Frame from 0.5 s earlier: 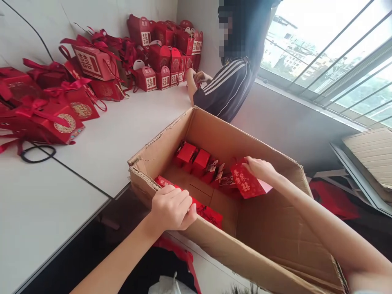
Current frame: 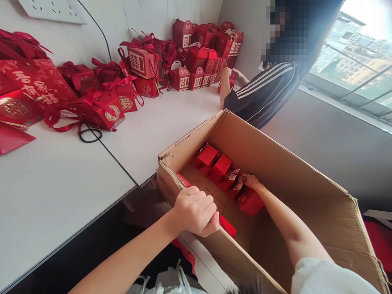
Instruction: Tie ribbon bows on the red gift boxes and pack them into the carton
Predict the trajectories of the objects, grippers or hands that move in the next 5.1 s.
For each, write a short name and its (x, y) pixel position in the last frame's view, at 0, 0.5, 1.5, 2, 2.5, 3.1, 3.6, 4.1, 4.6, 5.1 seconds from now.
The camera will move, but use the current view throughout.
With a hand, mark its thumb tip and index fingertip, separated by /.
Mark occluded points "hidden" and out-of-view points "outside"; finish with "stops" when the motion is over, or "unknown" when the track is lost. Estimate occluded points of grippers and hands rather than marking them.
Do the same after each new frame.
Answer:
red floral triangular gift box: (251, 199) (235, 206) (249, 191) hidden hidden hidden hidden hidden hidden hidden
large open cardboard carton: (257, 204) (255, 205) (252, 205) (169, 207) stops
left hand: (214, 212)/(205, 218) (215, 211)/(205, 218) (215, 211)/(206, 217) (170, 169)/(172, 164) outside outside outside outside outside outside
right hand: (240, 176)/(241, 174) (230, 217)/(225, 206) (241, 188)/(248, 182) unknown

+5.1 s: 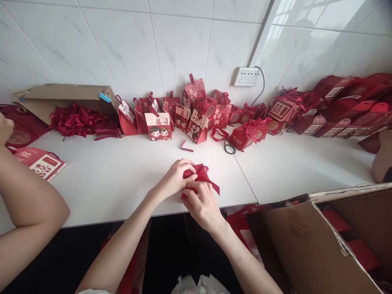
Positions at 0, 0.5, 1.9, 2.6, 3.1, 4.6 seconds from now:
red gift box with bow and gold emblem: (196, 181) (196, 181) (198, 182) (195, 181) (197, 181) (373, 275)
left hand: (195, 174)/(195, 175) (195, 174)/(194, 176) (199, 175)/(198, 177) (185, 169)/(181, 178) (183, 173)/(180, 185) (291, 193)/(284, 199)
right hand: (186, 193)/(182, 190) (183, 195)/(180, 197) (214, 192)/(220, 195) (202, 168)/(204, 170) (208, 166)/(213, 178) outside/(339, 243)

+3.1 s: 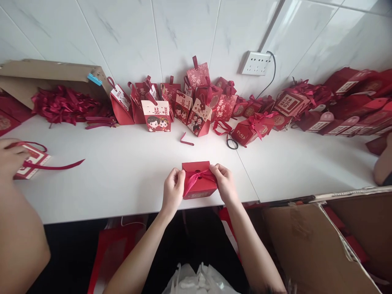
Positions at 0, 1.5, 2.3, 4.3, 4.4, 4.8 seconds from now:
red gift box with bow and gold emblem: (198, 180) (390, 291) outside hidden hidden hidden
large open cardboard carton: (334, 247) (334, 247) outside hidden hidden hidden
left hand: (183, 170)/(180, 183) (301, 197)/(291, 202) (341, 278)/(338, 248) (198, 166)/(203, 163) (186, 161)/(191, 160) (185, 163)/(186, 162)
right hand: (211, 164)/(215, 176) outside/(351, 254) outside unknown

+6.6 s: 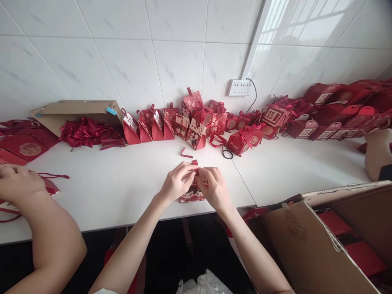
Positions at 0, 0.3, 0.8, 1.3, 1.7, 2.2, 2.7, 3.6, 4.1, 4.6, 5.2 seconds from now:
cartoon couple gift box: (193, 189) (193, 188) (193, 190) (194, 190) (194, 189) (201, 185) (193, 191) (262, 199) hidden outside outside
left hand: (192, 174)/(199, 169) (190, 175)/(198, 165) (191, 176)/(198, 165) (192, 177)/(190, 161) (192, 176)/(186, 163) (192, 198)/(187, 176) outside (241, 184)/(241, 188) (346, 256)/(355, 247) outside/(391, 239) outside
right hand: (199, 177)/(196, 171) (199, 176)/(194, 172) (199, 175)/(194, 176) (199, 175)/(194, 177) (199, 176)/(196, 177) (215, 176)/(214, 178) (210, 177)/(208, 175) (276, 208)/(267, 204) unknown

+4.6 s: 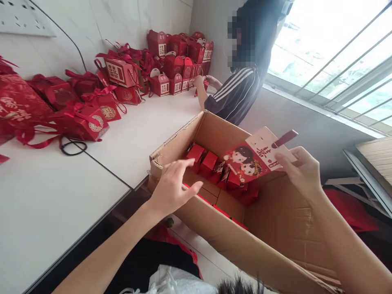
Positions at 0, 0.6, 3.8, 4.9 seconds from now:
left hand: (199, 181)/(196, 163) (244, 173)/(231, 153) (102, 206)/(111, 198) outside
right hand: (274, 155)/(283, 158) (272, 180)/(265, 160) unknown

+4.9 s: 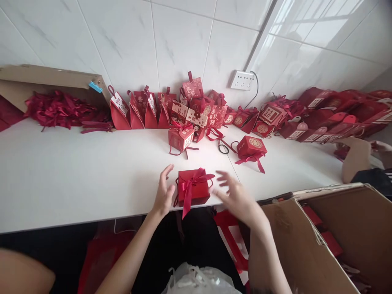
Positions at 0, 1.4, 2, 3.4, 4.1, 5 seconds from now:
red gift box with bow and cord handles: (193, 187) (194, 186) (194, 188) (200, 185) (304, 225) outside
large open cardboard carton: (328, 241) (328, 241) (328, 241) (328, 241) (328, 241) outside
left hand: (177, 185)/(174, 168) (194, 180)/(196, 182) (193, 180)/(193, 175) (192, 177)/(190, 178) (282, 180)/(276, 179) (334, 248)/(318, 241)
right hand: (207, 188)/(210, 173) (206, 191)/(214, 202) (206, 175)/(214, 187) (200, 201)/(209, 167) (287, 238)/(345, 230) outside

